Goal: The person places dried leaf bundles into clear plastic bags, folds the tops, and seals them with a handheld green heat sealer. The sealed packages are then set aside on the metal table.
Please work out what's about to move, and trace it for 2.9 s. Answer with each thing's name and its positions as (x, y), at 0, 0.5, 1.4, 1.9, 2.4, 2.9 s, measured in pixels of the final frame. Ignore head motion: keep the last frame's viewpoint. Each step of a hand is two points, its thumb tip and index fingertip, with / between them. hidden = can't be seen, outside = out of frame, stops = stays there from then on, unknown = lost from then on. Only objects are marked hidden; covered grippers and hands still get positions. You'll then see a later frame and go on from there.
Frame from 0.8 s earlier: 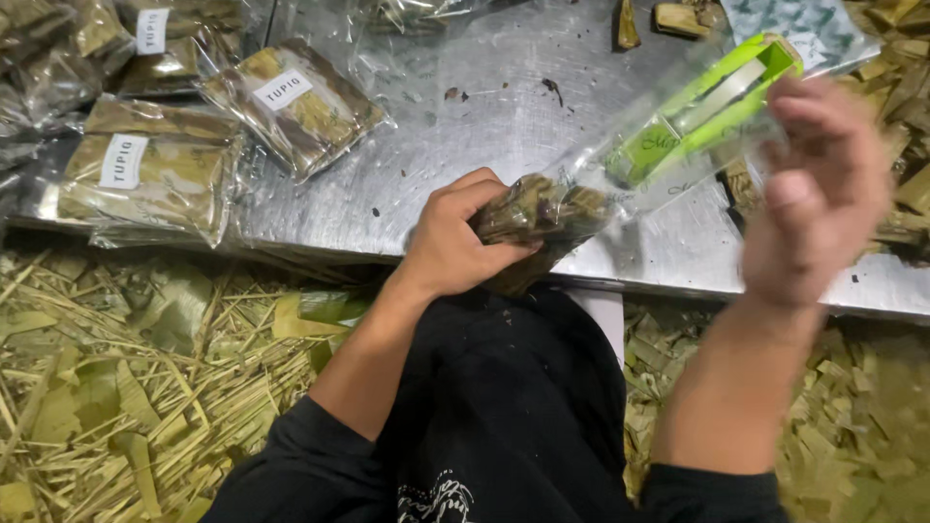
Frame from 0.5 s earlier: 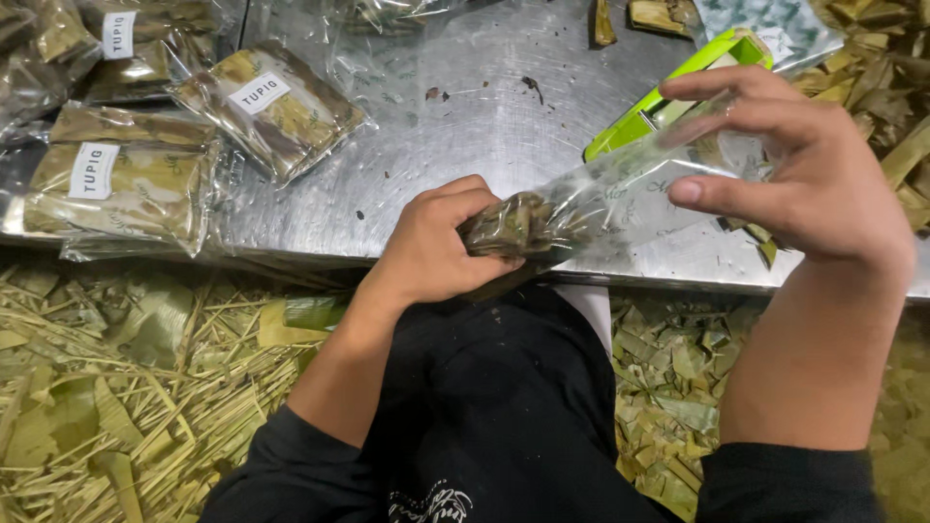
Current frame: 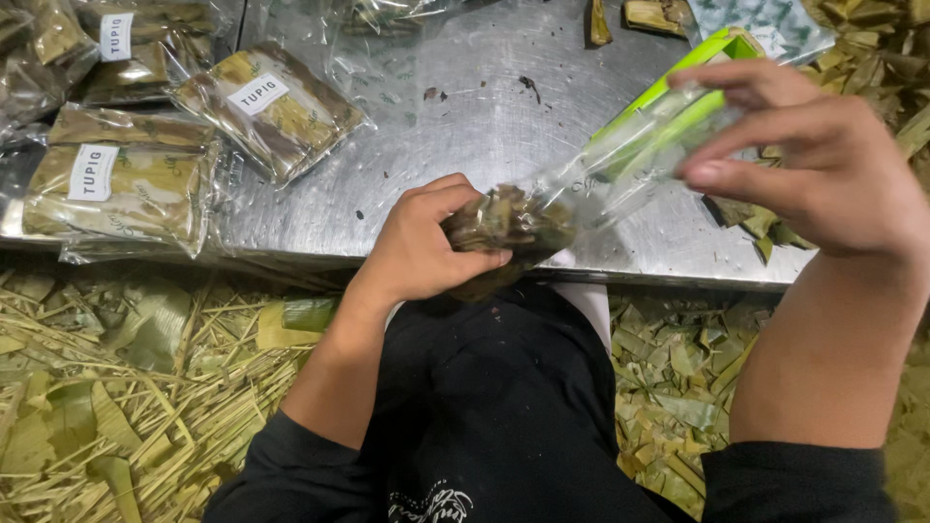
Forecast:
bundle of leaf-wrapped tupig: (509, 235) (508, 248) (520, 236) (547, 205) (580, 171) (584, 197)
clear plastic bag: (618, 171) (614, 169) (570, 153) (623, 172) (667, 123) (677, 122)
left hand: (502, 257)/(480, 224) (517, 256)/(491, 229) (513, 187)/(491, 174) (504, 163)/(470, 64) (606, 182)/(522, 88) (612, 156)/(542, 84)
right hand: (702, 190)/(690, 178) (727, 159)/(712, 146) (535, 211)/(544, 185) (649, 273)/(554, 174) (699, 205)/(599, 125) (584, 238)/(564, 164)

